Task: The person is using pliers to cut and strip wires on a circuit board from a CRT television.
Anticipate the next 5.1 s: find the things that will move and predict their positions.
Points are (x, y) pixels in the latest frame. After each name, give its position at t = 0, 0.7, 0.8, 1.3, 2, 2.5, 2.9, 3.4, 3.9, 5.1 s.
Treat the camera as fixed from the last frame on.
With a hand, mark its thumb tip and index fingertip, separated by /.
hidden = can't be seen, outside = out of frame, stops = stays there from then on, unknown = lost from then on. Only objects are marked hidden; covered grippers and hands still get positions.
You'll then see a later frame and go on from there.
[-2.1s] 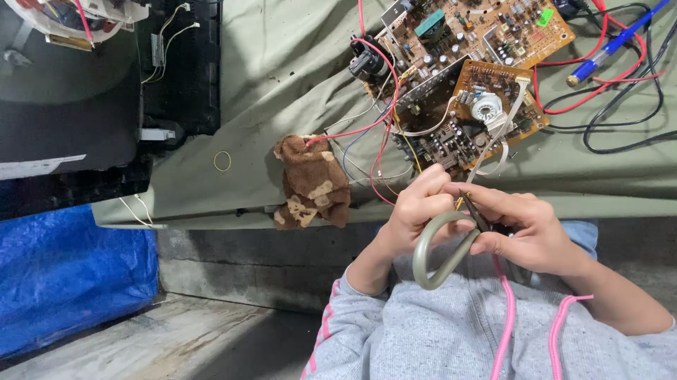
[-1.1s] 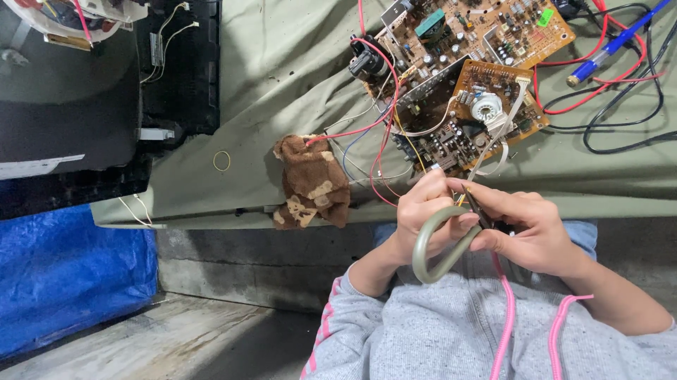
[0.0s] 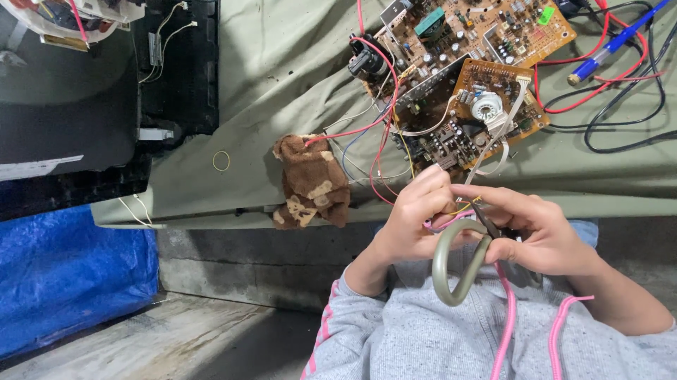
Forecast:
scissors with grey-green handles: (484, 242) (482, 240) (483, 240) (480, 240) (524, 225) (524, 239) (520, 236) (515, 242) (530, 240) (512, 235)
left hand: (477, 235)/(445, 219) (480, 229)/(450, 228) (481, 229)/(452, 228) (482, 230)/(452, 228) (459, 209)/(414, 218) (440, 206)/(423, 223) (437, 205)/(425, 222) (438, 205)/(425, 224) (431, 215)/(412, 228) (452, 209)/(438, 223)
right hand: (485, 264)/(462, 191) (479, 259)/(459, 196) (480, 259)/(461, 197) (479, 258)/(470, 196) (505, 215)/(480, 162) (511, 226)/(460, 194) (515, 231)/(461, 193) (498, 229)/(464, 193) (524, 232)/(464, 194) (493, 225)/(459, 187)

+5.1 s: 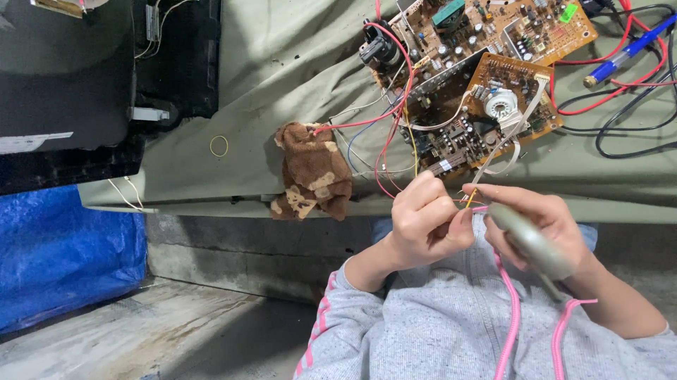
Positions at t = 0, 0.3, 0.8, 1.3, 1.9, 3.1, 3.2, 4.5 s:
scissors with grey-green handles: (527, 239) (509, 247) (492, 252) (491, 249) (548, 248) (535, 233) (535, 227) (533, 214)
left hand: (467, 209)/(452, 223) (461, 216)/(445, 227) (462, 215)/(444, 229) (465, 220)/(448, 229) (463, 217)/(440, 229) (466, 199)/(461, 200) (470, 194)/(467, 189) (474, 183)/(468, 172)
right hand: (506, 227)/(473, 186) (522, 245)/(484, 186) (489, 270)/(474, 193) (491, 268)/(475, 199) (526, 229)/(488, 186) (535, 230)/(475, 183) (534, 221)/(481, 179) (530, 200)/(483, 162)

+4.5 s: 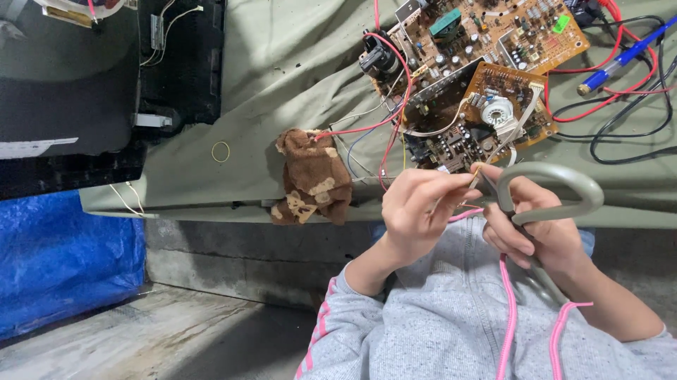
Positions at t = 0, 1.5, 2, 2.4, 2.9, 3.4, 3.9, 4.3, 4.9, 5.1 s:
scissors with grey-green handles: (527, 217) (477, 235) (479, 230) (483, 229) (484, 227) (486, 228) (489, 228) (485, 227) stops
thin yellow wire: (404, 156) (425, 161) (423, 160) (422, 161) (424, 162) (427, 163) (427, 159) stops
left hand: (470, 189)/(464, 177) (450, 192)/(458, 201) (458, 204)/(459, 206) (474, 224)/(470, 204) (477, 222)/(474, 209) (479, 224)/(473, 212) (476, 217)/(478, 196) (467, 216)/(474, 187) (476, 212)/(475, 196) (472, 202)/(465, 204)
right hand: (523, 204)/(479, 168) (476, 254)/(469, 192) (475, 245)/(479, 185) (482, 246)/(486, 186) (481, 246)/(488, 185) (482, 246)/(487, 179) (485, 245)/(488, 182) (480, 243)/(482, 176) stops

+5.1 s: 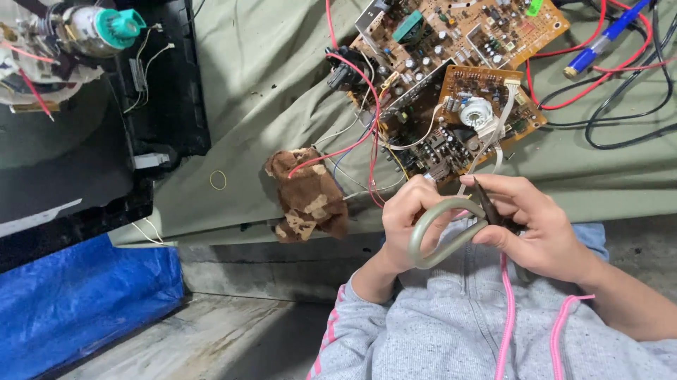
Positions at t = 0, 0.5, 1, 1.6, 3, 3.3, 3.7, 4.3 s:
scissors with grey-green handles: (479, 225) (501, 237) (521, 228) (517, 217) (516, 229) (520, 230) (515, 218) (511, 219)
thin yellow wire: (402, 167) (392, 167) (393, 166) (392, 171) (380, 177) (388, 173) stops
left hand: (458, 208)/(450, 212) (448, 198)/(446, 197) (447, 204)/(443, 204) (442, 203)/(439, 208) (449, 206)/(438, 204) (449, 210)/(444, 205) (441, 202)/(441, 205) (441, 203)/(439, 205)
right hand: (476, 242)/(473, 180) (500, 233)/(462, 185) (515, 220)/(458, 195) (519, 208)/(457, 198) (513, 220)/(453, 204) (511, 219)/(456, 206) (514, 209)/(457, 200) (505, 209)/(453, 206)

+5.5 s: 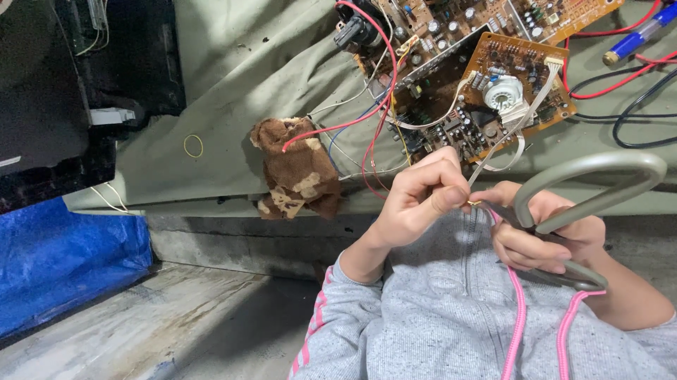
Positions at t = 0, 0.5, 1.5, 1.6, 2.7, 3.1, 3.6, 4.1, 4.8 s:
scissors with grey-green handles: (548, 226) (548, 226) (549, 231) (550, 229) (553, 236) (553, 240) (550, 248) (555, 239) (554, 240)
right hand: (555, 212)/(477, 197) (549, 221)/(477, 198) (557, 225)/(482, 194) (555, 221)/(483, 191) (546, 222)/(480, 196) (548, 219)/(488, 192) (536, 229)/(481, 192) (542, 218)/(481, 200) (545, 222)/(479, 199)

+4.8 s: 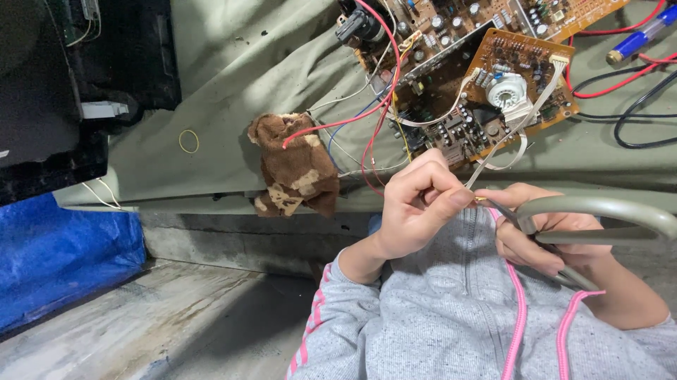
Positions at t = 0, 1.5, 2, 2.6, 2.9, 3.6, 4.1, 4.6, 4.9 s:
scissors with grey-green handles: (552, 236) (521, 265) (557, 245) (551, 231) (549, 231) (551, 224) (553, 218) stops
left hand: (466, 198)/(463, 201) (466, 200)/(460, 203) (468, 199)/(459, 202) (472, 197)/(468, 193) (472, 192)/(469, 188) (469, 191)/(466, 191) (472, 198)/(469, 197) (473, 194)/(463, 191) (474, 186)/(464, 185)
right hand: (543, 219)/(478, 196) (531, 261)/(489, 200) (529, 223)/(487, 193) (551, 212)/(487, 188) (549, 217)/(486, 189) (551, 216)/(480, 186) (565, 198)/(486, 191) (561, 200)/(481, 191) (560, 204)/(478, 185)

